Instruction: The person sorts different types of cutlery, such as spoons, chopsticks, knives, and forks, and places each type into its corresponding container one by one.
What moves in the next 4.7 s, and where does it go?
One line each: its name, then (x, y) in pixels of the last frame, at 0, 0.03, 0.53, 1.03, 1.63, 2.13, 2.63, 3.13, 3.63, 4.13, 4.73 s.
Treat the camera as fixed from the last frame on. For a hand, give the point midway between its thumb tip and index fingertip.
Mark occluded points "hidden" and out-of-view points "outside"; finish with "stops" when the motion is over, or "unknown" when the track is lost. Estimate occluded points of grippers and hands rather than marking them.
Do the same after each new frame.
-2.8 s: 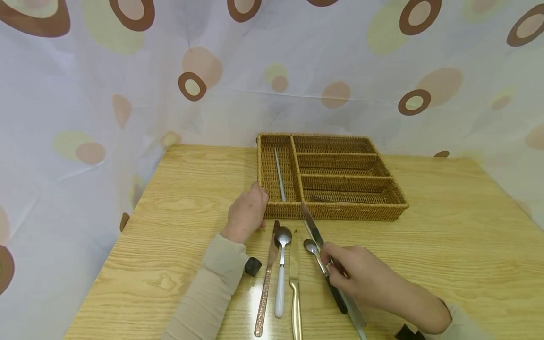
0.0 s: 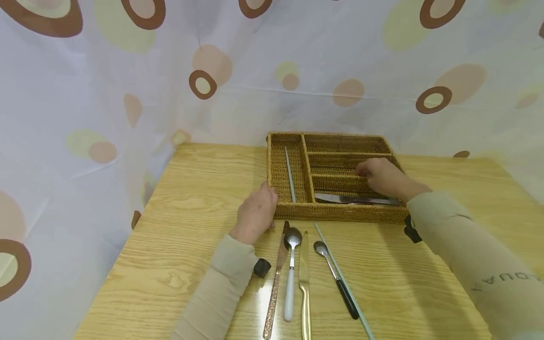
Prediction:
silver table knife: (357, 199) (357, 199) (357, 199) (356, 200) (355, 201) (354, 189) (355, 160) hidden hidden hidden hidden
right hand: (365, 174) (364, 173) (353, 188) unknown

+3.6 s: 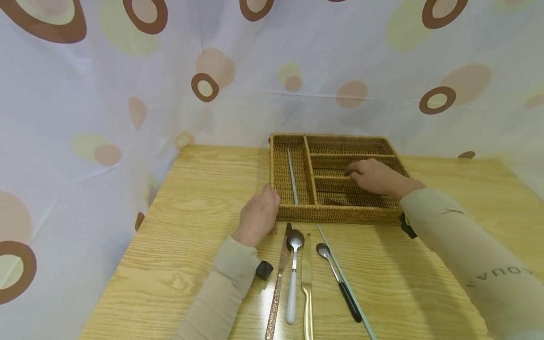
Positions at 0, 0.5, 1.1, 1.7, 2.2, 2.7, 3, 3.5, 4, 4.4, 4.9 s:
pale blue chopstick: (345, 282) (345, 282) (345, 282) (347, 285) (351, 285) (354, 279) (349, 263) (337, 228) (307, 185) (295, 171) (290, 174)
right hand: (350, 173) (353, 190) (358, 292) (362, 303) (364, 312) (370, 314) (363, 299) (341, 257) (311, 210) (298, 187) (291, 185)

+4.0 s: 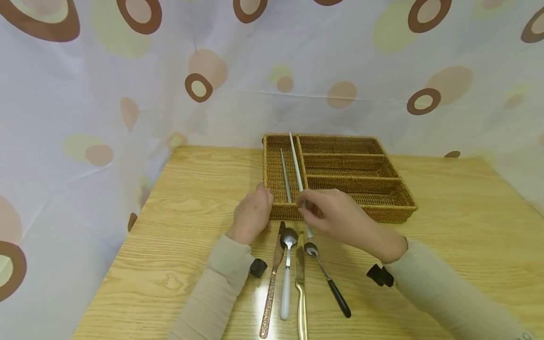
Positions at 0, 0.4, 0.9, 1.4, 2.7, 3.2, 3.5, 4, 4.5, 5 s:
pale blue chopstick: (300, 183) (288, 170) (283, 173) (278, 174) stops
black-handled spoon: (329, 279) (329, 279) (329, 279) (329, 279) (329, 279) (328, 279) (331, 278) (341, 266) (355, 216) (356, 160)
right hand: (304, 208) (291, 186) (284, 184) (280, 191) (313, 238) (330, 274) (336, 279) (347, 271) (359, 221) (356, 167)

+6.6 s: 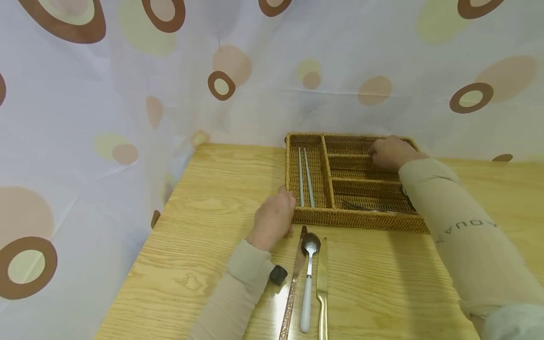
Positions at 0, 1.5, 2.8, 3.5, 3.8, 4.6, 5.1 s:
gold knife: (322, 296) hidden (345, 299) (364, 296) (380, 295) (395, 286) (384, 239)

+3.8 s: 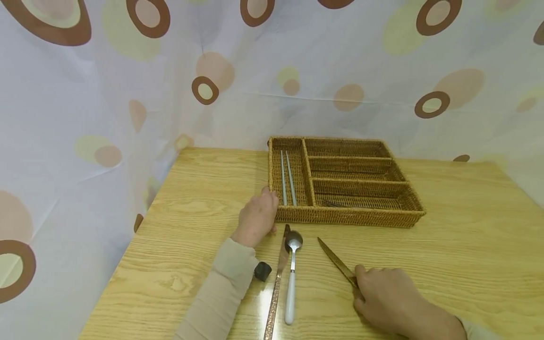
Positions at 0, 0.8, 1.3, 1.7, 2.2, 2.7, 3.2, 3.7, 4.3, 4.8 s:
gold knife: (358, 285) (371, 276) (360, 233) (352, 205) (352, 178) (354, 171) hidden hidden hidden hidden
right hand: (362, 287) (371, 277) (365, 242) (358, 212) (357, 181) (359, 174) (357, 179) (353, 182) (315, 219) (297, 279)

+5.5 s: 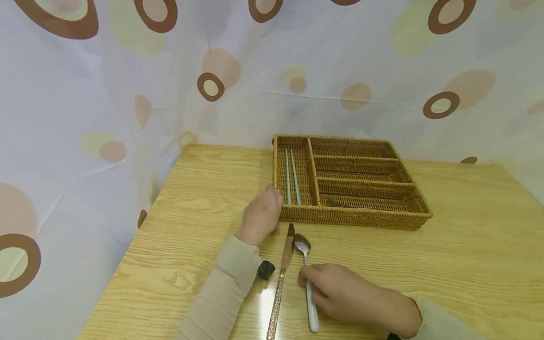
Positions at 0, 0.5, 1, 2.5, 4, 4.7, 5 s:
white-handled spoon: (308, 281) (320, 280) (339, 252) (368, 157) (368, 150) hidden hidden
right hand: (311, 282) (324, 281) (342, 263) (371, 164) (354, 157) (348, 161) (344, 163)

